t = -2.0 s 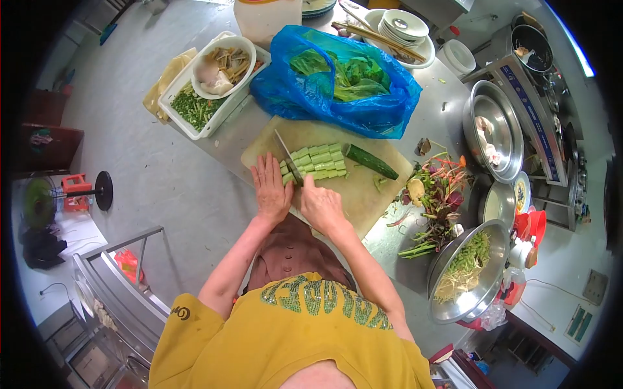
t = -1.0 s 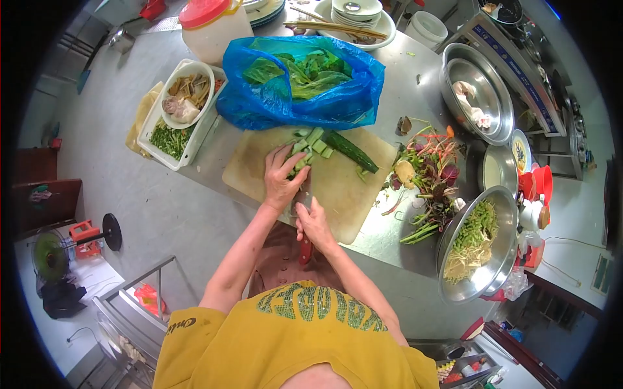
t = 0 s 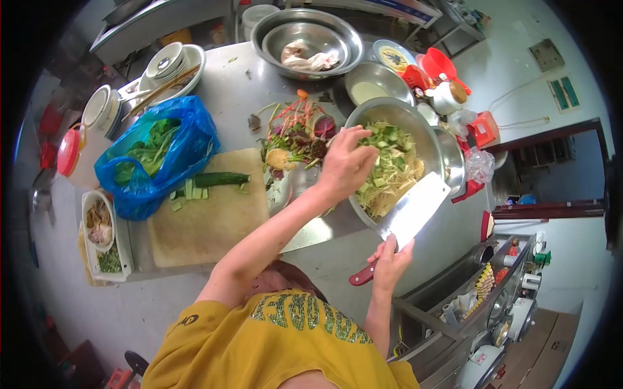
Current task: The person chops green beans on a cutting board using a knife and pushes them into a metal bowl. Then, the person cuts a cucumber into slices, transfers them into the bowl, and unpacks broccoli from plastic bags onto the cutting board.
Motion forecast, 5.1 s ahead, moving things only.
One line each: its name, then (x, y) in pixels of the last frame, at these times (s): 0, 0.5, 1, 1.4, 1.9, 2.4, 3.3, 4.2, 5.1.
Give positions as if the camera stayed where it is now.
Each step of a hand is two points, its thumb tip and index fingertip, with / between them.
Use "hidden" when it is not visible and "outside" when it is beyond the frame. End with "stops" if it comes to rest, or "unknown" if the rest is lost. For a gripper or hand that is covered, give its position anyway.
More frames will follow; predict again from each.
cleaver with red handle: (410, 216) (254, 225) (270, 212) (254, 207) (245, 231) (281, 229) (318, 189) (214, 220) (280, 223)
small handful of chopped green vegetable pieces: (190, 193) (190, 193) (194, 196) (219, 226) (219, 205) (260, 196) hidden hidden hidden
dark green cucumber: (219, 180) (219, 180) (219, 180) (219, 180) (219, 180) (219, 180) (227, 164) (219, 221) (229, 209)
left hand: (375, 157)/(376, 151) (187, 212)/(165, 209) (208, 189)/(197, 187) (227, 219)/(217, 211) (235, 202)/(211, 186) (272, 197)/(259, 181) (224, 174)/(226, 158) (222, 231)/(220, 223) (225, 217)/(228, 203)
right hand: (394, 233)/(397, 231) (271, 242)/(279, 240) (285, 227)/(285, 222) (270, 224)/(274, 220) (245, 237)/(244, 233) (280, 243)/(281, 241) (321, 221)/(327, 226) (253, 235)/(245, 225) (306, 242)/(311, 235)

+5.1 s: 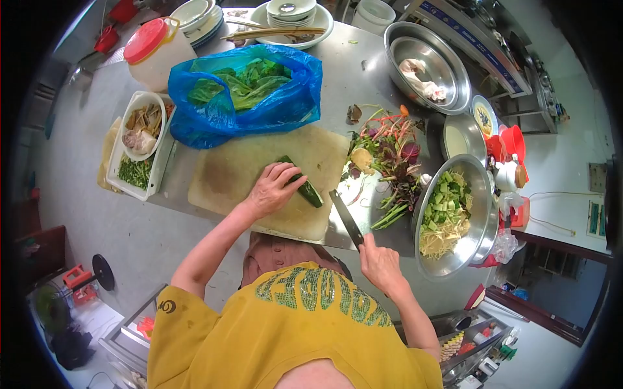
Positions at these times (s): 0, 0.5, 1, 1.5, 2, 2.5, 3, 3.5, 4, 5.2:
cleaver with red handle: (348, 220) (334, 195) (306, 173) (294, 168) (281, 170) (269, 172) (266, 179) (261, 175) (333, 156) (333, 159)
dark green cucumber: (301, 182) (302, 184) (291, 182) (286, 180) (286, 176) (284, 174) (283, 176) (284, 174) (294, 170) (298, 166)
left hand: (293, 188)/(306, 177) (291, 187)/(304, 175) (278, 182)/(287, 174) (275, 185)/(279, 177) (274, 185)/(277, 179) (264, 184)/(269, 177) (257, 186)/(261, 182) (254, 186)/(257, 183) (304, 194)/(285, 153) (308, 167)/(294, 129)
right hand: (363, 249)/(371, 244) (347, 227)/(354, 225) (323, 210)/(327, 203) (316, 204)/(318, 194) (304, 205)/(305, 195) (295, 205)/(294, 195) (296, 212)/(296, 202) (287, 203)/(290, 197) (348, 188)/(349, 181) (343, 191)/(347, 184)

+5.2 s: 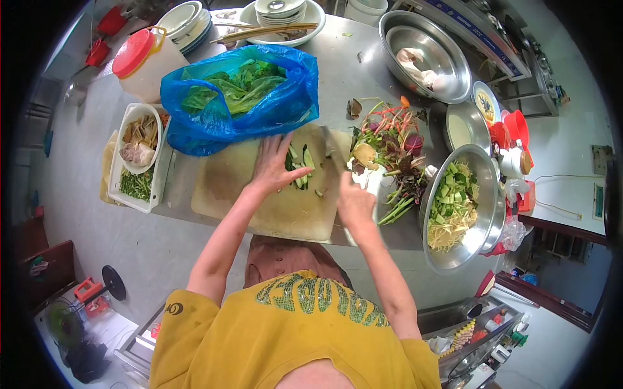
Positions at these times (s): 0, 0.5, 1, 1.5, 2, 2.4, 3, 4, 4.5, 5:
cleaver with red handle: (335, 158) (332, 192) (271, 181) (448, 195) (500, 243) (375, 179) hidden hidden (285, 174) (285, 174)
dark green cucumber: (300, 166) (298, 173) (265, 173) (432, 169) (453, 203) stops
blue plastic bag: (239, 98) (239, 98) (239, 98) (239, 98) (239, 98) (238, 96) (243, 109) (194, 84) (238, 111) (223, 102)
yellow plastic bag: hidden hidden hidden hidden hidden hidden (221, 117) (179, 91) (251, 52) (206, 90)
left hand: (310, 168)/(293, 130) (314, 194)/(307, 153) (283, 180)/(276, 163) (454, 201)/(470, 179) (480, 184)/(481, 181) (280, 96)/(272, 76) (224, 162)/(207, 144) (176, 132)/(169, 130) (212, 167)/(211, 156) (202, 120)/(205, 99)
right hand: (348, 189)/(352, 182) (334, 211)/(333, 211) (272, 201)/(270, 191) (433, 208)/(435, 194) (478, 250)/(474, 254) (374, 203)/(374, 197) (495, 244)/(500, 250) (209, 128)/(205, 88) outside (262, 66)/(244, 94)

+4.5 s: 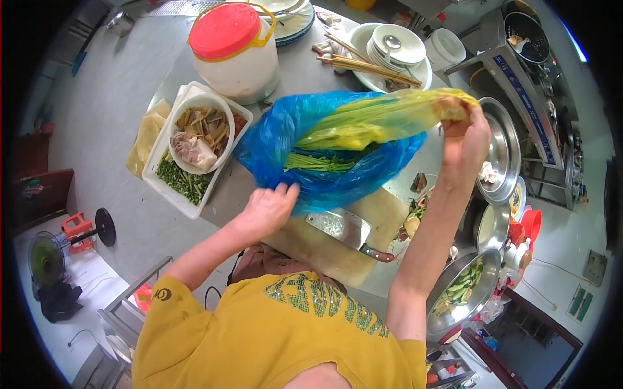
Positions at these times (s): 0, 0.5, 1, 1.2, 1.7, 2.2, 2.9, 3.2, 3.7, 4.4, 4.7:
blue plastic bag: (326, 154) (325, 151) (328, 164) (328, 164) (328, 164) (328, 164) (328, 164) (323, 155) (336, 136) (360, 118) (360, 118)
yellow plastic bag: (380, 119) (350, 180) (339, 205) (339, 198) (341, 180) (336, 196) (344, 166) (335, 166) (350, 167) stops
broccoli head: (350, 134) (350, 134) (350, 134) (351, 159) (357, 159) (338, 175) (291, 193) (304, 215) (313, 172) (344, 131) (296, 199)
broccoli head: hidden hidden hidden hidden hidden hidden hidden hidden (371, 163) (407, 158) (376, 169)
left hand: (286, 205)/(289, 194) (299, 166)/(311, 145) (322, 173)/(315, 167) (324, 151)/(314, 131) (337, 149)/(335, 126) (294, 134)/(322, 135) (284, 183)/(290, 162) (310, 220)/(308, 187) (323, 173)/(314, 145) (353, 128)/(336, 107) (302, 194)/(300, 176)
right hand: (470, 103)/(460, 94) (439, 241)/(411, 248) (332, 282)/(345, 280) (323, 276)/(332, 266) (336, 224)/(359, 194) (312, 239)/(316, 216) (371, 152)/(374, 152) (353, 149)/(366, 132) (374, 145)/(380, 137) (429, 162)/(421, 147) (395, 176)/(395, 152)

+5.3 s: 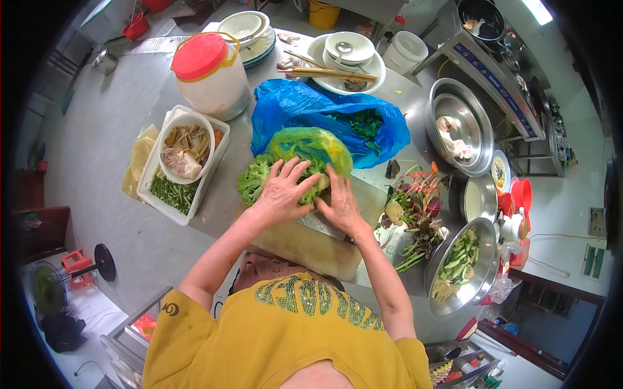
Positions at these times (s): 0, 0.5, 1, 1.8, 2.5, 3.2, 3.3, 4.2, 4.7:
cleaver with red handle: (325, 224) (325, 224) (325, 224) (325, 224) (325, 224) (339, 233) (343, 240) (347, 234) (347, 234)
yellow plastic bag: (313, 154) (341, 177) (341, 184) (437, 224) (421, 204) stops
broccoli head: (308, 182) (317, 183) (315, 197) (293, 182) (321, 193) (324, 188) stops
left hand: (310, 204)/(320, 173) (316, 198)/(320, 169) (312, 220)/(326, 191) (274, 173)/(287, 163) (325, 217)/(321, 176) (330, 217)/(327, 188) (336, 215)/(326, 184) (372, 208)/(382, 193) (394, 300)/(403, 296)
right hand: (322, 197)/(331, 168) (379, 203)/(374, 197) (383, 209)/(381, 210) (496, 222)/(493, 217) (494, 196)/(505, 183) (345, 255)/(343, 235) (349, 265)/(352, 245) (375, 282)/(378, 283) outside

